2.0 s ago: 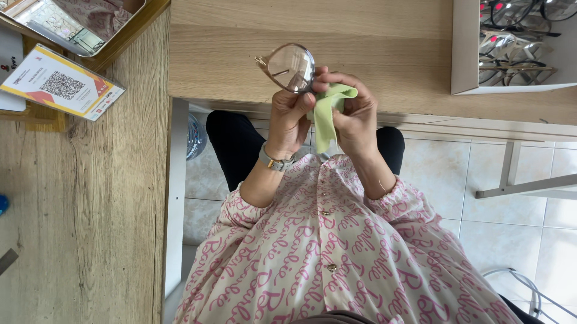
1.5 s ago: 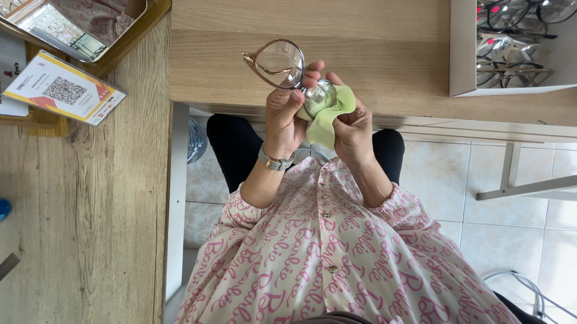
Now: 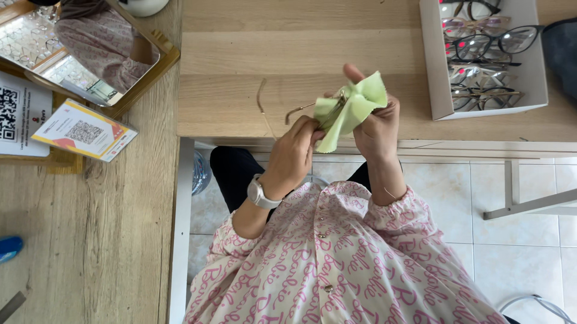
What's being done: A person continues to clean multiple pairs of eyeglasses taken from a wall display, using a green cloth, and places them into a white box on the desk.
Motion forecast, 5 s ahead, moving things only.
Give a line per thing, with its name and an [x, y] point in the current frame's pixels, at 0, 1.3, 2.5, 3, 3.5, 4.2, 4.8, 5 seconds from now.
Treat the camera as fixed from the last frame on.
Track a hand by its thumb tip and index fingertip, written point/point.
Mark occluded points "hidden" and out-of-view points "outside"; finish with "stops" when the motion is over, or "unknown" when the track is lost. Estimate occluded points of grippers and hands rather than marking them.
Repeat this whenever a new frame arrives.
green cleaning cloth: [353, 108] [432, 131] [453, 130] [441, 127] [454, 103] [349, 116] [384, 100] [394, 101]
round gold-armed eyeglasses: [320, 115] [346, 163] [490, 89] stops
square silver-framed eyeglasses: hidden hidden hidden hidden outside [325, 123] [310, 113] [309, 118]
left hand: [321, 138]/[322, 136] [345, 176]/[343, 168] [524, 41]/[512, 26] unknown
right hand: [348, 107]/[351, 79] [456, 125]/[440, 102] [478, 134]/[488, 115] [466, 132]/[460, 111] [483, 106]/[479, 83] [345, 117]/[345, 105] [386, 107]/[382, 90] [411, 105]/[397, 86]

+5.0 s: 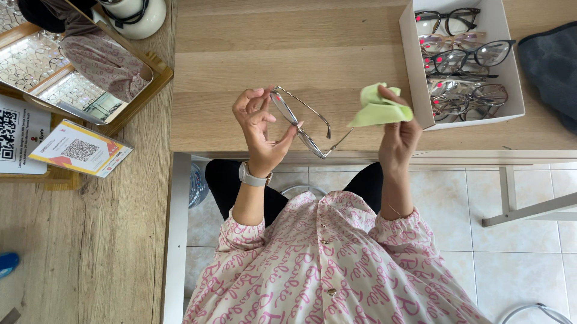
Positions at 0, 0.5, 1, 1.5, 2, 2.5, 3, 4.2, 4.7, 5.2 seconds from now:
green cleaning cloth: [380, 108] [363, 92] [306, 113] [326, 138] [347, 166] [409, 103] [334, 103] [329, 127] [420, 104] [525, 211]
square silver-framed eyeglasses: [299, 126] [306, 149] [309, 114] [322, 130] [306, 134] [284, 133] [316, 150] [314, 132] [312, 134] [304, 128]
left hand: [304, 126]/[275, 124] [310, 155]/[283, 136] [313, 136]/[299, 136] [328, 141]/[291, 119] [312, 137]/[276, 100] [294, 133]/[271, 99] [325, 147]/[313, 117] [316, 152]/[314, 164] [306, 151]/[321, 153] [298, 143]/[323, 141]
right hand: [397, 111]/[383, 94] [374, 99]/[364, 84] [307, 117]/[308, 122] [324, 153]/[329, 143] [355, 167]/[344, 166] [420, 109]/[424, 99] [350, 104]/[339, 101] [323, 133]/[331, 119] [426, 102]/[439, 95] [512, 160]/[524, 103]

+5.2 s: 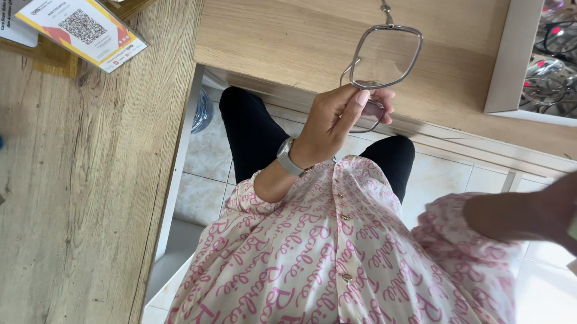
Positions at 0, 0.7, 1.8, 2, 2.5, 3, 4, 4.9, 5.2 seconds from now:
green cleaning cloth: [572, 232] [356, 99] [372, 117] [382, 116] [375, 118] [433, 58] [390, 94] [379, 98] [397, 84]
square silver-framed eyeglasses: [375, 81] [350, 43] [367, 72] [363, 64] [378, 73] [375, 84] [369, 101] [341, 98] [343, 120]
left hand: [365, 99]/[390, 103] [329, 55]/[379, 40] [374, 107]/[395, 81] [366, 98]/[391, 76] [375, 113]/[400, 91] [364, 105]/[397, 104] [366, 114]/[386, 107] [351, 112]/[343, 111] [342, 122]/[337, 119]
right hand: outside [347, 138]/[337, 111] [389, 95]/[398, 99] [363, 122]/[409, 82] [399, 104]/[401, 90] [463, 88]/[464, 46] [374, 112]/[415, 60] [395, 87]/[382, 91] [429, 67]/[409, 46]

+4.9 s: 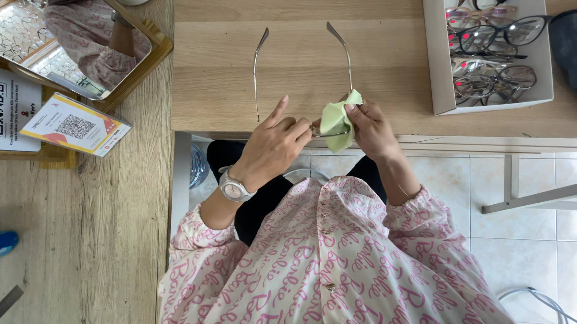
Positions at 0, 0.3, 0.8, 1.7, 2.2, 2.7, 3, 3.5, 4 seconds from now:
green cleaning cloth: [339, 121] [351, 106] [311, 145] [464, 108] [410, 121] [388, 111] [383, 110] [388, 109] [392, 113]
square silver-framed eyeglasses: [308, 128] [313, 148] [328, 151] [347, 144] [372, 105] outside outside outside outside
left hand: [312, 140]/[306, 140] [305, 150]/[302, 149] [322, 157]/[328, 160] [350, 146]/[354, 158] [381, 103]/[382, 118] outside outside [392, 113]/[386, 82] [371, 109]/[369, 88]
right hand: [349, 109]/[340, 115] [373, 87]/[351, 74] [314, 127]/[308, 134] [506, 112]/[498, 96] [411, 112]/[404, 94] [407, 85]/[403, 85] [394, 90]/[399, 83] [394, 88]/[395, 84] [380, 94]/[387, 87]

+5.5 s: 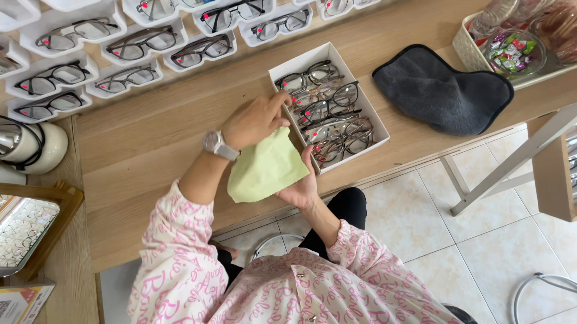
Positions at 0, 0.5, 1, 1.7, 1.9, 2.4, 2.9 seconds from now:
green cleaning cloth: [266, 167] [278, 191] [266, 179] [254, 198] [248, 203] [268, 186] [238, 202]
pale pink thin-framed eyeglasses: hidden hidden outside [202, 219] [220, 215] [216, 237] [205, 231]
right hand: [313, 147]/[274, 151] [276, 184]/[257, 180] [280, 183]/[261, 176] [260, 206]/[253, 194] [249, 213]/[248, 203] [270, 188]/[264, 183] [245, 235]/[243, 228]

